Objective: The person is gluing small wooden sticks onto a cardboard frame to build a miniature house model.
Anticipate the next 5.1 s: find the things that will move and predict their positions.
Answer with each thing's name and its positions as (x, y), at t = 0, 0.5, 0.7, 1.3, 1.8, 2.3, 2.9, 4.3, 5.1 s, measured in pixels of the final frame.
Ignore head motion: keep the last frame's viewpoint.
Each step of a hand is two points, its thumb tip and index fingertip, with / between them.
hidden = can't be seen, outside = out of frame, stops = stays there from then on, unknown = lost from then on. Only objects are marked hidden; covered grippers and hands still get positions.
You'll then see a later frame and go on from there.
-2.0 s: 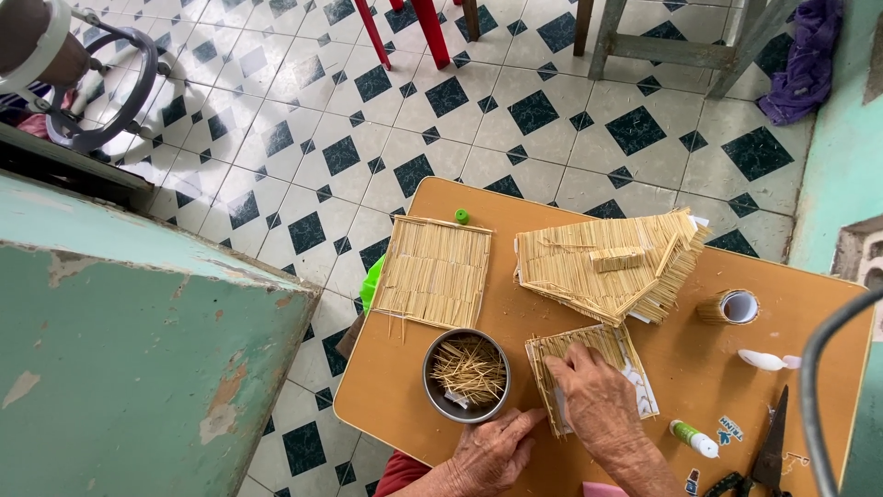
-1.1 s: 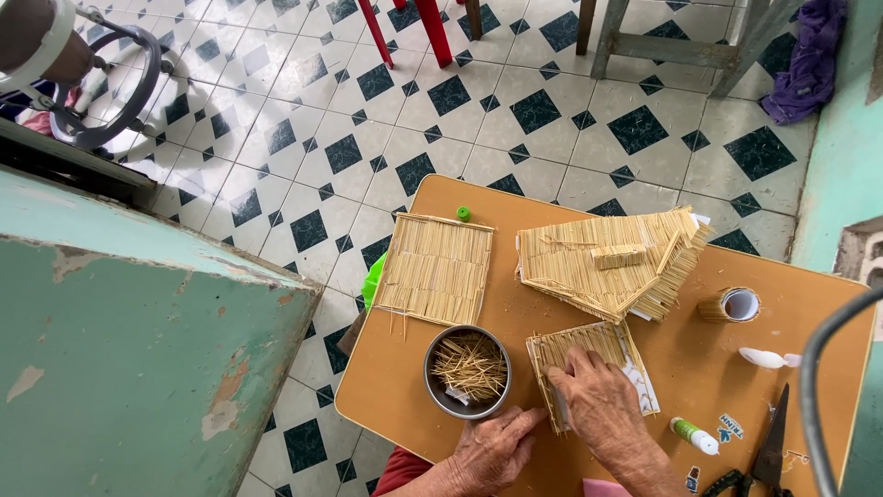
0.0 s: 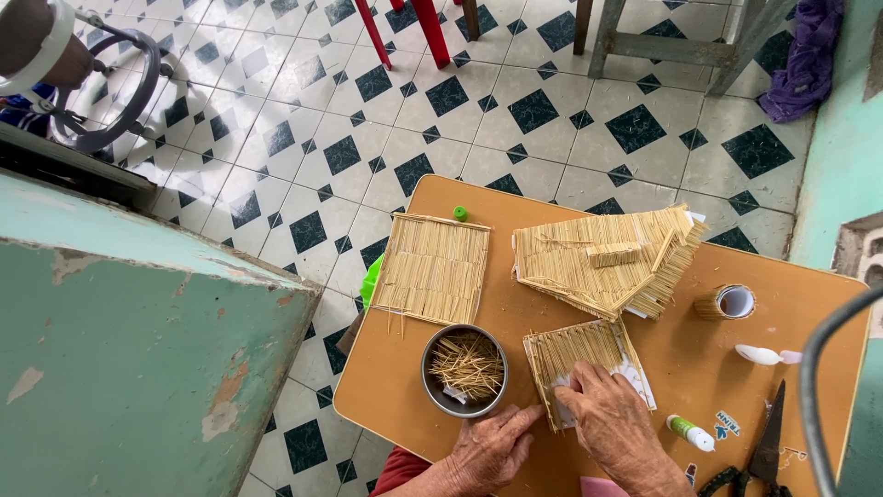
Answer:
right hand: (586, 404)/(571, 404) (569, 406)/(563, 404) (568, 403)/(566, 406) (568, 387)/(552, 365) (575, 374)/(555, 364) (573, 372)/(543, 350) (577, 385)/(558, 364) (568, 379)/(548, 363) (561, 391)/(568, 383)

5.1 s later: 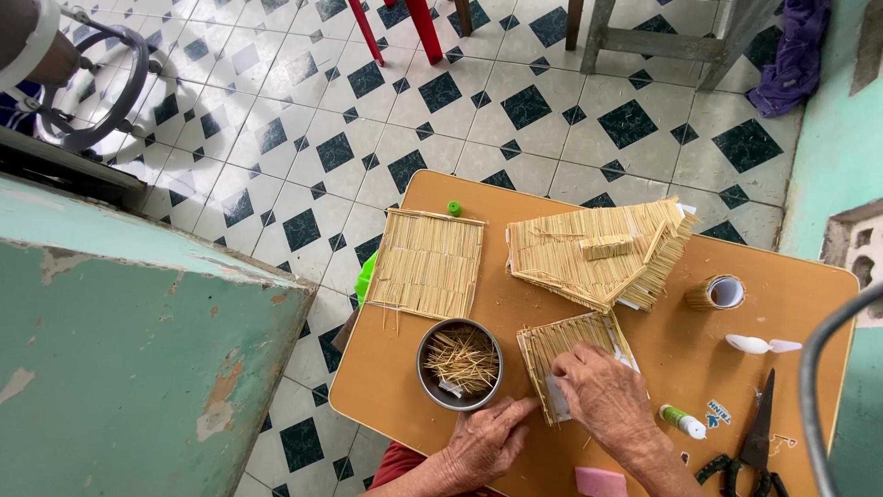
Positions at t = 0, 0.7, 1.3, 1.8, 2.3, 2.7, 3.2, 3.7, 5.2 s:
right hand: (556, 383)/(562, 375) (555, 397)/(564, 390) (562, 394)/(568, 385) (563, 395)/(566, 385) (558, 395)/(563, 380) (558, 364)/(544, 355) (562, 384)/(542, 352) (562, 378)/(558, 361) (563, 440)/(560, 416)

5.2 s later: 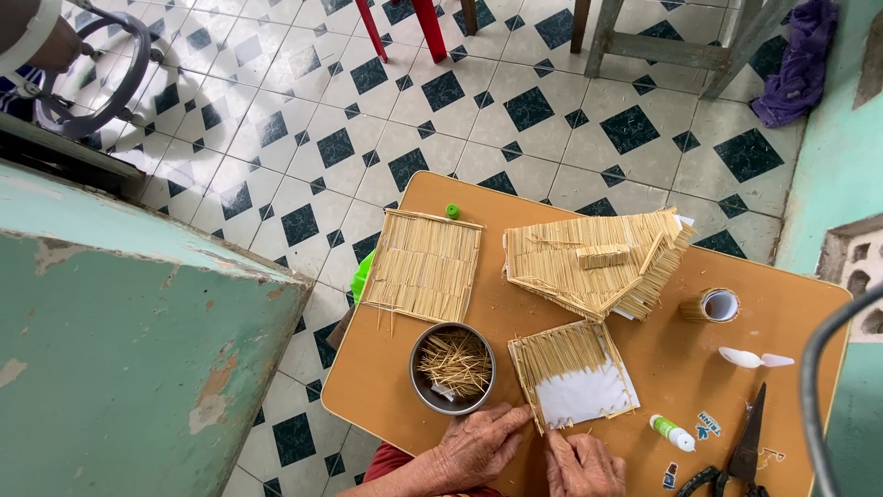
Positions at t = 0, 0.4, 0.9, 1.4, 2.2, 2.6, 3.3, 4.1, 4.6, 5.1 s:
green and white glue stick: (672, 432) (672, 432) (672, 432) (672, 432) (672, 432) (672, 432) (672, 432) (672, 432) (675, 444) (616, 455)
left hand: (518, 433)/(538, 402) (516, 436)/(535, 403) (511, 437)/(531, 409) (513, 439)/(531, 408) (513, 438)/(531, 409) (512, 439)/(532, 408) (512, 439)/(529, 410) (514, 445)/(530, 411) (513, 444)/(530, 413) (505, 451)/(522, 424)
right hand: (552, 447)/(549, 424) (559, 448)/(556, 431) (553, 406)/(561, 402) (544, 387)/(553, 381) (548, 373)/(544, 370) (552, 370)/(531, 362) (549, 375)/(533, 367) (656, 463)/(718, 440) (661, 446)/(677, 433) (614, 473)/(608, 425)

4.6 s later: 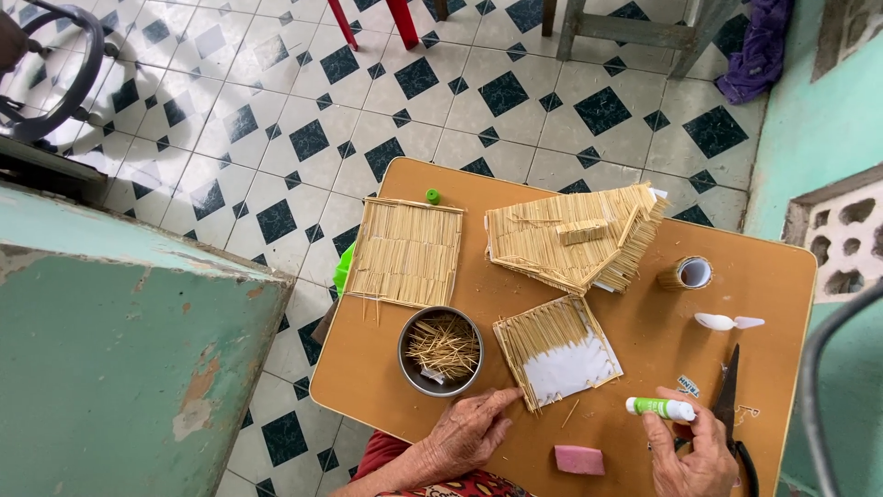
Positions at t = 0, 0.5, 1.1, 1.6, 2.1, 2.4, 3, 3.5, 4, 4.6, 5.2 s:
green and white glue stick: (660, 407) (605, 422) (537, 414) (534, 401) (538, 400) (536, 399) (529, 394) (529, 383) (537, 393) (571, 375) (540, 380)
left hand: (505, 420)/(520, 388) (498, 427)/(513, 400) (528, 428)/(539, 400) (528, 405)/(532, 385) (532, 403)/(542, 386) (532, 402)/(542, 385) (523, 402)/(527, 379) (526, 389)/(524, 368) (530, 401)/(533, 377) (516, 458)/(527, 446) (500, 433)/(514, 400)
right hand: (646, 410)/(661, 397) (603, 439)/(595, 394) (537, 439)/(555, 411) (531, 440)/(555, 428) (548, 440)/(559, 432) (553, 433)/(551, 428) (541, 426)/(546, 414) (528, 413)/(555, 407) (538, 418)/(555, 395) (558, 389)/(569, 363) (538, 393)/(535, 364)

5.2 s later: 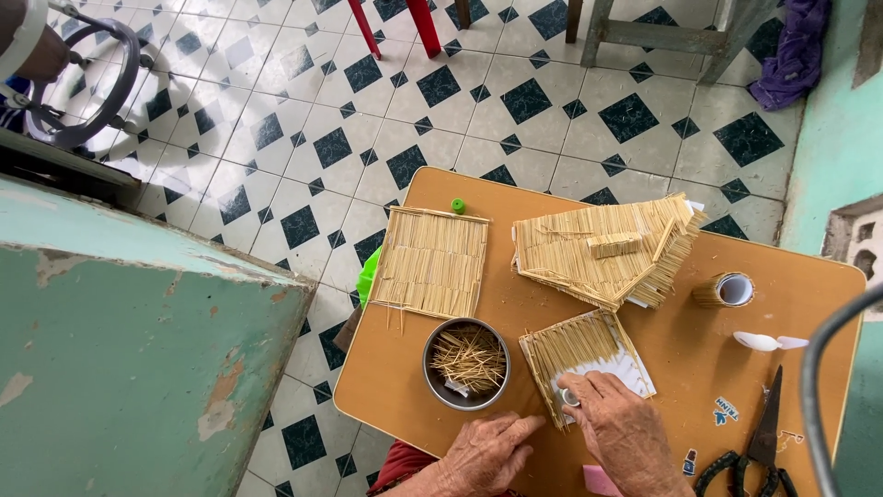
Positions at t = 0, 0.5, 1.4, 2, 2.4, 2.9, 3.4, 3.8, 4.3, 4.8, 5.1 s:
left hand: (526, 450)/(541, 417) (525, 447)/(541, 409) (525, 445)/(540, 407) (525, 445)/(540, 407) (524, 445)/(541, 409) (527, 444)/(540, 402) stops

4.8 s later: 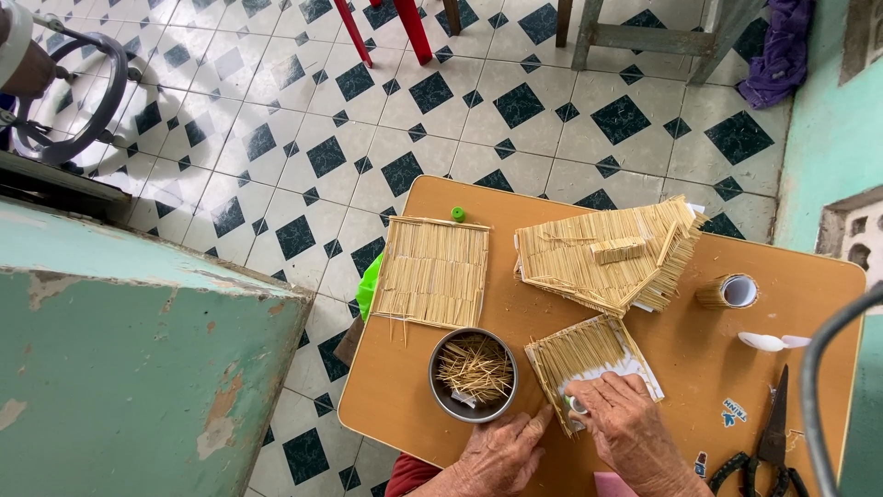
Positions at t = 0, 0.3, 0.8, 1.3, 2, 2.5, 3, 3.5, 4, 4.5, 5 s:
green and white glue stick: (575, 405) (574, 408) (574, 411) (575, 412) (578, 411) (574, 407) (578, 401) (583, 403) (587, 400) (606, 389) (665, 394)
right hand: (572, 411)/(570, 382) (569, 413)/(566, 386) (573, 416)/(565, 389) (575, 417)/(569, 391) (576, 421)/(574, 390) (572, 415)/(570, 387) (574, 412)/(575, 383) (582, 412)/(582, 382) (586, 407)/(589, 385) (594, 389)/(611, 376) (676, 405)/(673, 385)

